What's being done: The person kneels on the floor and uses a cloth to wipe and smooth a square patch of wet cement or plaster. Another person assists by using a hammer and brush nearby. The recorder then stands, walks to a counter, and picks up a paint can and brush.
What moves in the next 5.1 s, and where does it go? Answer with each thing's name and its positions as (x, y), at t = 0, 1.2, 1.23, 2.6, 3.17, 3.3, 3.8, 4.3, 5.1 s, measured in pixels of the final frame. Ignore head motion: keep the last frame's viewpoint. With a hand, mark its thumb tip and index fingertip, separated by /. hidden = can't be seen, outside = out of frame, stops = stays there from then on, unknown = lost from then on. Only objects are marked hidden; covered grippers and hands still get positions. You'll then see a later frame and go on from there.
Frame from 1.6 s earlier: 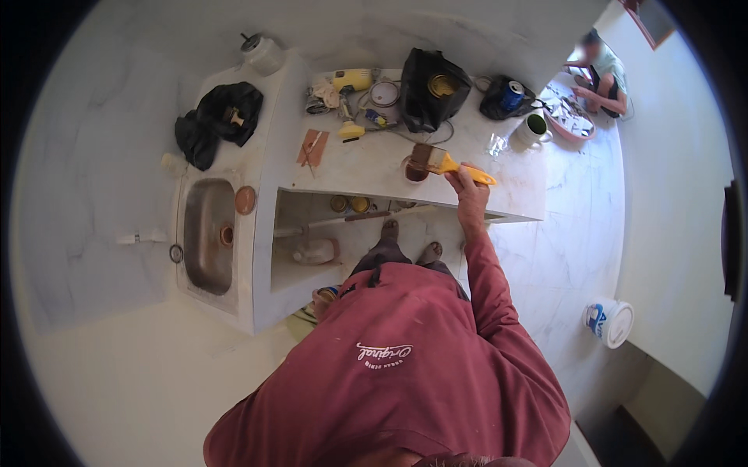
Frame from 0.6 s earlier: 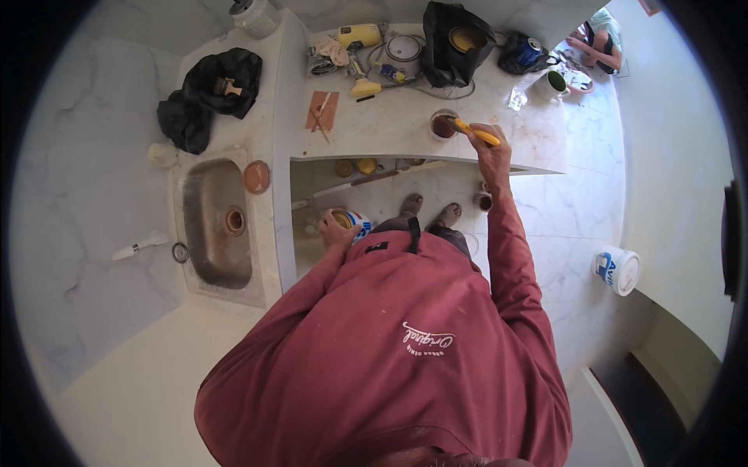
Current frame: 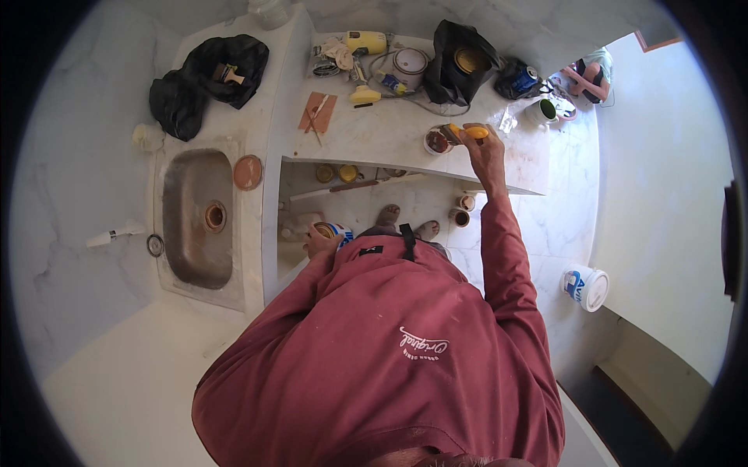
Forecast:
blue and white paint can with gold lid: (334, 236) (332, 237) (331, 237) (390, 122) (384, 127) stops
orange-brown rectangular sheet: (317, 113) (317, 113) (317, 113) (317, 113) (313, 117) (321, 115) (324, 113) (317, 98) (325, 95)
flat paint-stained stirring stick: (317, 113) (317, 113) (317, 113) (317, 113) (319, 110) (325, 110) (345, 108) (345, 108) hidden
left hand: (342, 237)/(311, 223) (340, 240)/(308, 225) (340, 239)/(308, 224) (408, 137)/(389, 103) (321, 128)/(310, 126) (329, 129)/(320, 129) (331, 128)/(310, 128) (310, 118)/(310, 113) (312, 113)/(313, 105)
right hand: (463, 133)/(465, 127) (465, 142)/(467, 138) (464, 142)/(467, 138) (472, 146)/(473, 141) stops

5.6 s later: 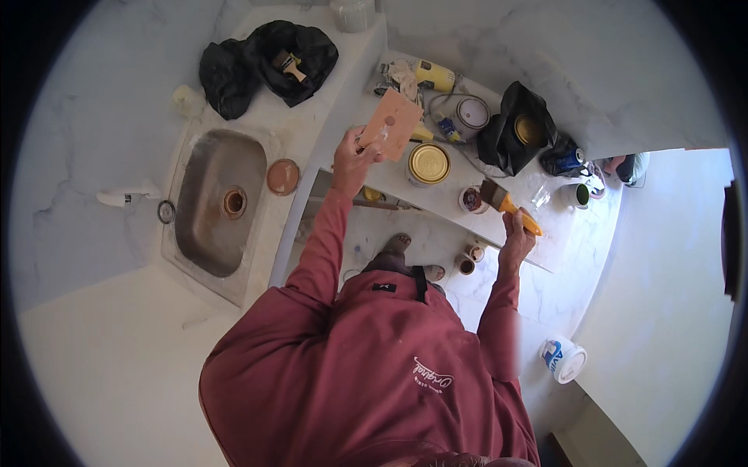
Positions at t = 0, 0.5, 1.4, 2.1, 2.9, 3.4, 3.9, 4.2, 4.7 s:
yellow-handled paintbrush: (507, 205) (483, 160) (445, 183) (465, 199) (467, 177) (471, 164) (498, 189) (502, 206) (503, 212)
orange-brown rectangular sheet: (390, 124) (411, 149) (402, 154) (399, 145) (400, 146) (406, 154) (375, 138) (364, 148) (367, 149)
left hand: (378, 140)/(372, 130) (393, 154)/(394, 142) (383, 154)/(385, 149) (370, 151)/(373, 148) (369, 156)/(371, 147) (382, 161)/(384, 154) (361, 148)/(359, 144) (358, 158)/(350, 154) (358, 164)/(346, 155)
right hand: (521, 213)/(519, 208) (510, 166)/(505, 157) (450, 208)/(452, 197) (471, 222)/(476, 211) (495, 191)/(492, 188) (497, 184)/(496, 172) (517, 205)/(518, 195) (508, 216)/(509, 210) (510, 220)/(512, 216)

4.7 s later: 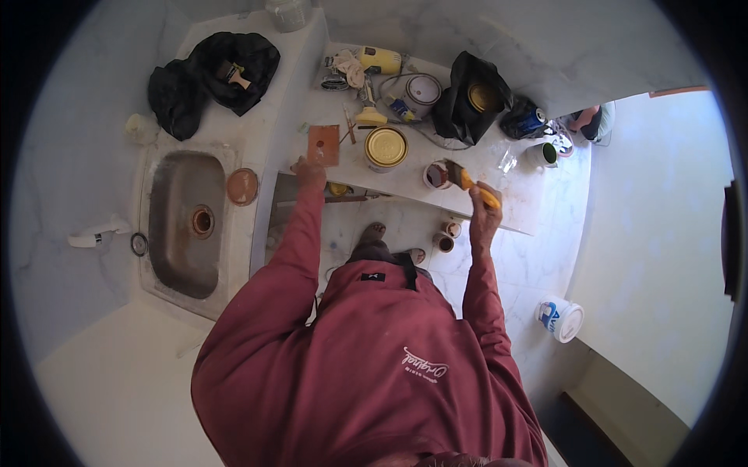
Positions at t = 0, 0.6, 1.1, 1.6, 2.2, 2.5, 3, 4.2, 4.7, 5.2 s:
yellow-handled paintbrush: (467, 182) (504, 221) (524, 265) (489, 359) (413, 382) (440, 392) (445, 393) (439, 441) (435, 421) outside
blue and white paint can with gold lid: (385, 148) (405, 150) (411, 159) (422, 183) (465, 270) (503, 287) (557, 296) (556, 399) (532, 439) (512, 459)
left hand: (317, 162)/(304, 155) (392, 167)/(392, 123) (376, 167)/(386, 125) (372, 179)/(385, 135) (411, 254)/(430, 218) (449, 269)/(470, 239) (516, 269)/(536, 252) (545, 373)/(559, 364) (527, 416)/(540, 413) unknown
right hand: (476, 189)/(477, 184) (530, 246)/(523, 235) (543, 299)/(539, 283) (487, 378)/(485, 372) (411, 397)/(405, 390) (429, 398)/(430, 393) (443, 387)/(440, 386) (445, 434)/(444, 432) (439, 420)/(441, 417) outside/(426, 466)

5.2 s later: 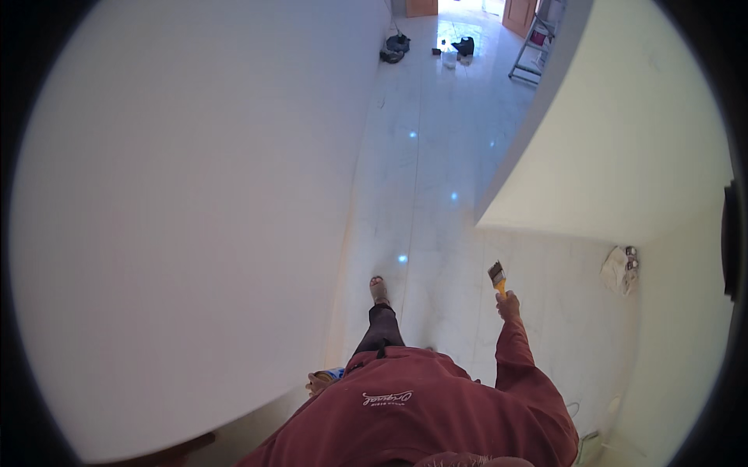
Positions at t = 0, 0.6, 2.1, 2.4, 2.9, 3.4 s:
yellow-handled paintbrush: (500, 284) (488, 306) (510, 134) (521, 88) (527, 83) (520, 68)
blue and white paint can with gold lid: (320, 341) (342, 246) (414, 65) (434, 64) (445, 52) (453, 27)
right hand: (498, 291)/(501, 296) (482, 308)/(485, 316) (504, 131)/(504, 133) (518, 88)/(518, 91) (524, 83)/(526, 84) (516, 66)/(520, 70)

